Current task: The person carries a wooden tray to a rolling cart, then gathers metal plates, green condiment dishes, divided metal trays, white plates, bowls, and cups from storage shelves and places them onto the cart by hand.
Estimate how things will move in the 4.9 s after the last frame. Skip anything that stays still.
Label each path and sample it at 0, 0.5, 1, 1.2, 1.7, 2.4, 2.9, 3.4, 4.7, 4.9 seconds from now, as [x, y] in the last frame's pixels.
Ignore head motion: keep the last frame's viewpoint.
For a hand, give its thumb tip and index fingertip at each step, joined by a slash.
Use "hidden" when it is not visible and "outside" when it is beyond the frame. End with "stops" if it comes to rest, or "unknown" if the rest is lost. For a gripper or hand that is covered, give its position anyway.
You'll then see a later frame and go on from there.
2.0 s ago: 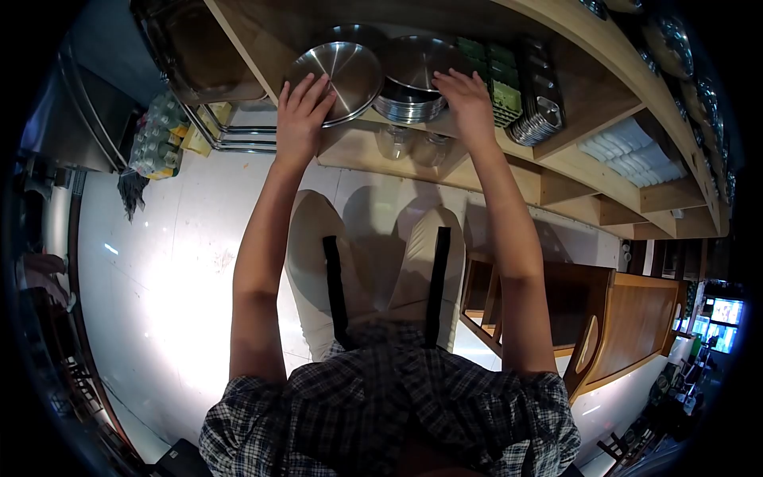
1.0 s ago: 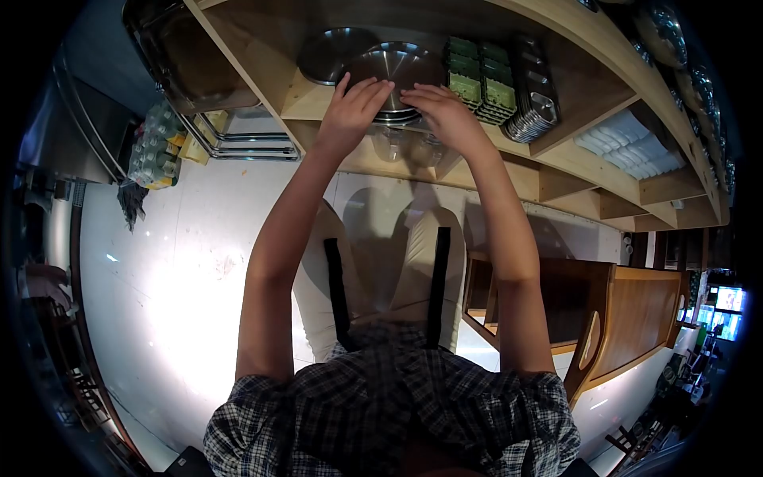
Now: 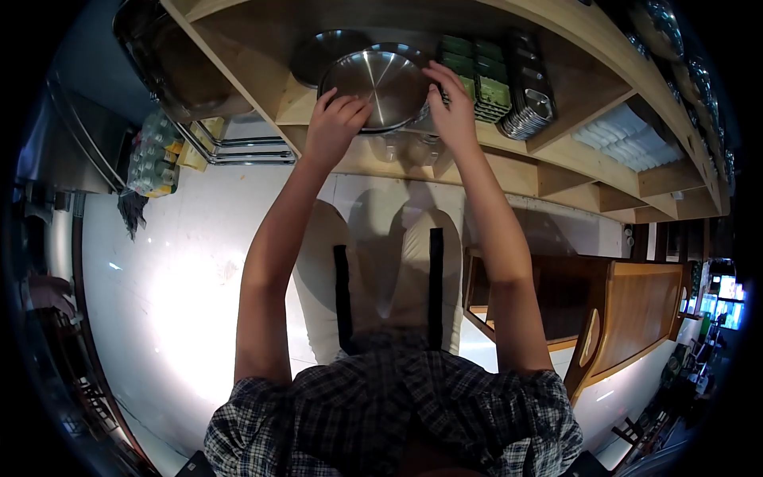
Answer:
stack of round metal plates: [374, 91] [419, 85] [648, 175] [649, 272] [664, 350] [680, 306] [644, 246] [607, 226] [297, 142] [317, 121]
single round metal plate: [377, 87] [410, 103] [563, 181] [575, 256] [629, 333] [653, 294] [595, 229] [561, 203] [398, 96] [393, 80]
left hand: [358, 120]/[370, 106] [377, 129]/[404, 109] [465, 136]/[449, 101] [503, 236]/[487, 219] [594, 324]/[587, 318] [631, 303]/[623, 301] [533, 259]/[509, 246] [511, 232]/[476, 225] [269, 174]/[269, 182] [275, 158]/[274, 169]
right hand: [422, 94]/[417, 75] [457, 95]/[455, 85] [633, 171]/[627, 138] [637, 247]/[632, 222] [667, 332]/[666, 321] [679, 281]/[674, 280] [636, 232]/[636, 216] [612, 205]/[608, 189] [427, 85]/[446, 89] [432, 85]/[438, 91]

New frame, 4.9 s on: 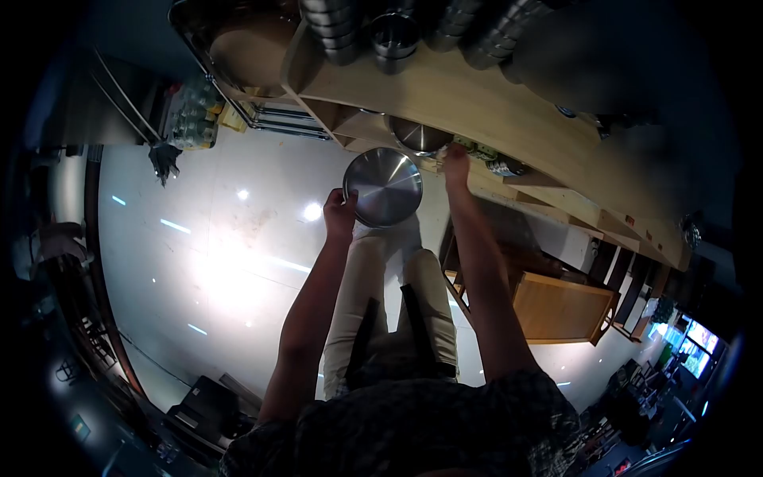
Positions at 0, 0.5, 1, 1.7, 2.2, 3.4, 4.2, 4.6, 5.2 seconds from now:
stack of round metal plates: [383, 187] [485, 265] [530, 312] stops
green divided condiment dishes: [488, 147] [488, 147] [488, 147] [488, 147] [488, 147] [488, 147] [488, 147] [492, 134] [478, 166]
left hand: [352, 190]/[350, 195] [458, 257]/[455, 250] [514, 313]/[515, 303] [523, 319]/[518, 307] [521, 329]/[528, 313] [451, 231]/[463, 213] [457, 162]/[468, 150] [460, 161]/[469, 147] [466, 172]/[483, 171]
right hand: [446, 144]/[449, 145] [521, 272]/[520, 265] [553, 314]/[553, 310] [548, 312]/[551, 304] [520, 313]/[529, 305] [505, 226]/[510, 210] [482, 158]/[482, 154] [481, 156]/[481, 153] [474, 204]/[472, 199]

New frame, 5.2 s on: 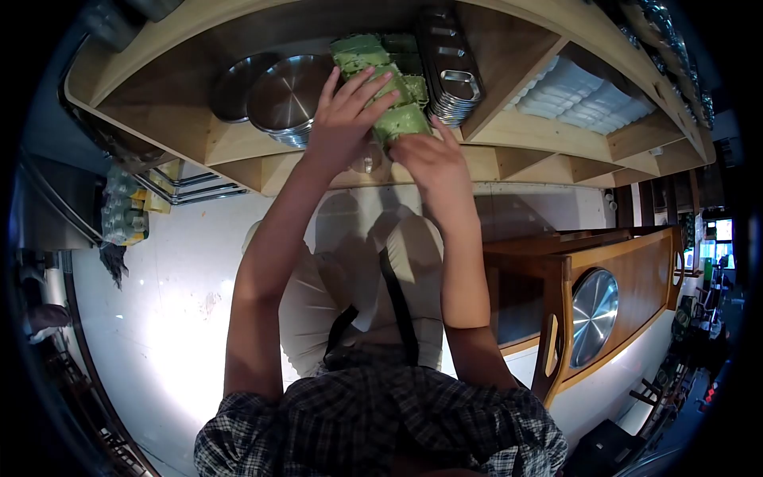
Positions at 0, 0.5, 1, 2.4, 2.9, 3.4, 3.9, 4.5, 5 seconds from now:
green divided condiment dishes: [380, 89] [314, 109] [332, 118] [324, 96] [367, 94] [722, 224] [689, 312] [660, 279] [645, 295]
left hand: [372, 118]/[395, 94] [309, 129]/[328, 107] [320, 134]/[344, 119] [321, 124]/[327, 109] [372, 171]/[380, 155] [622, 402]/[725, 265] [639, 446]/[670, 413] [639, 323]/[633, 300] [638, 316]/[638, 290]
right hand: [408, 162]/[397, 152] [377, 132]/[384, 99] [408, 105]/[407, 103] [350, 155]/[345, 138] [388, 226]/[460, 103] [632, 425]/[732, 264] [661, 375]/[700, 324] [650, 316]/[670, 283] [648, 310]/[659, 273]

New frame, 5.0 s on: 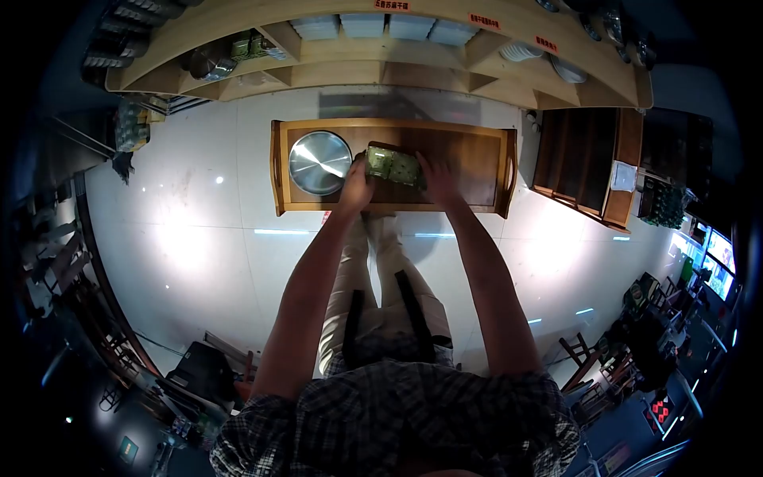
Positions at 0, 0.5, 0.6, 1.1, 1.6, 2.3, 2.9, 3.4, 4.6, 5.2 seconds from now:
left hand: [368, 175]/[365, 154] [371, 176]/[369, 163] [374, 168]/[371, 155] [375, 151]/[371, 134] [371, 176]/[367, 162] [385, 184]/[389, 169] [273, 184]/[269, 162] [182, 194]/[178, 175] [243, 64]/[246, 49] [254, 56]/[255, 42]
right hand: [423, 188]/[420, 153] [432, 166]/[453, 147] [434, 170]/[452, 151] [413, 195]/[422, 185] [440, 170]/[447, 157] [413, 183]/[414, 167] [340, 194]/[342, 174] [229, 192]/[226, 172] [259, 56]/[262, 41] [260, 51]/[259, 48]

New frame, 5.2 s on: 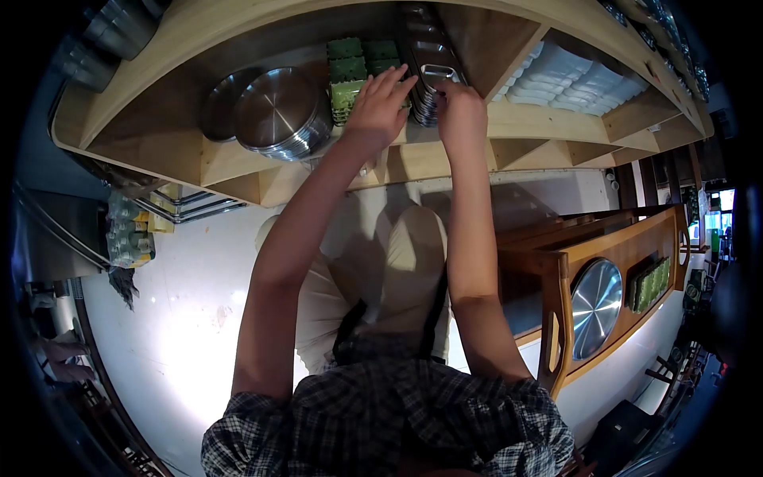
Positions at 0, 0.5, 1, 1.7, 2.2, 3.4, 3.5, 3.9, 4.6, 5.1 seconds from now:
divided metal trays: [429, 51] [373, 67] [372, 95] [390, 92] [402, 89] [378, 84] [369, 85] [345, 59] hidden hidden
left hand: [404, 111]/[412, 78] [387, 110]/[403, 95] [382, 136]/[393, 132] [374, 123]/[402, 95] [378, 119]/[392, 86] [375, 132]/[374, 126] [366, 138]/[366, 131] [388, 225]/[401, 207] unknown
right hand: [440, 96]/[438, 90] [418, 130]/[410, 112] [433, 100]/[436, 93] [435, 97]/[436, 89] [423, 116]/[419, 105] [378, 136]/[406, 112] [369, 144]/[402, 112] [396, 201]/[457, 113] unknown

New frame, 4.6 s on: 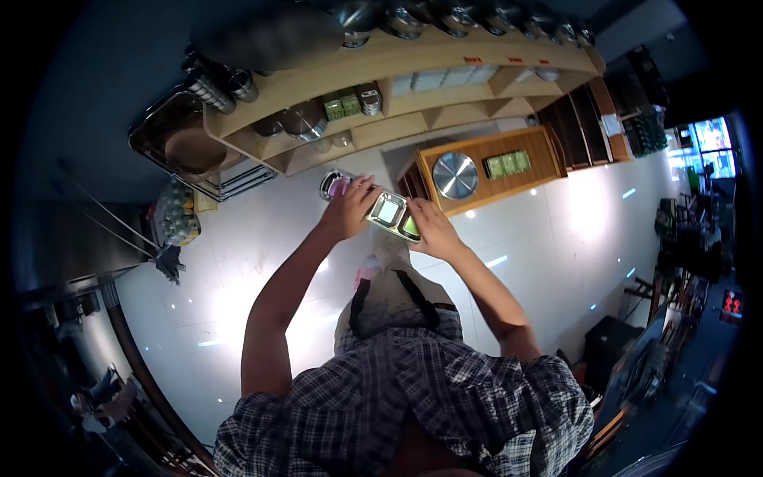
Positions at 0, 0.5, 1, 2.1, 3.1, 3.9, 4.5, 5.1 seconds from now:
divided metal trays: [374, 205] [435, 239] [538, 213] [544, 142] [543, 141] [550, 147] stops
left hand: [366, 216]/[378, 187] [412, 248]/[425, 218] [518, 214]/[538, 192] [541, 173]/[539, 160] [549, 171]/[540, 160] [573, 149]/[572, 139] [605, 125]/[604, 118] [578, 103]/[576, 94]
right hand: [411, 242]/[410, 201] [465, 261]/[459, 228] [550, 238]/[552, 214] [544, 166]/[551, 153] [542, 165]/[548, 157] [593, 158]/[591, 153] [606, 134]/[603, 128] [586, 107]/[583, 96]

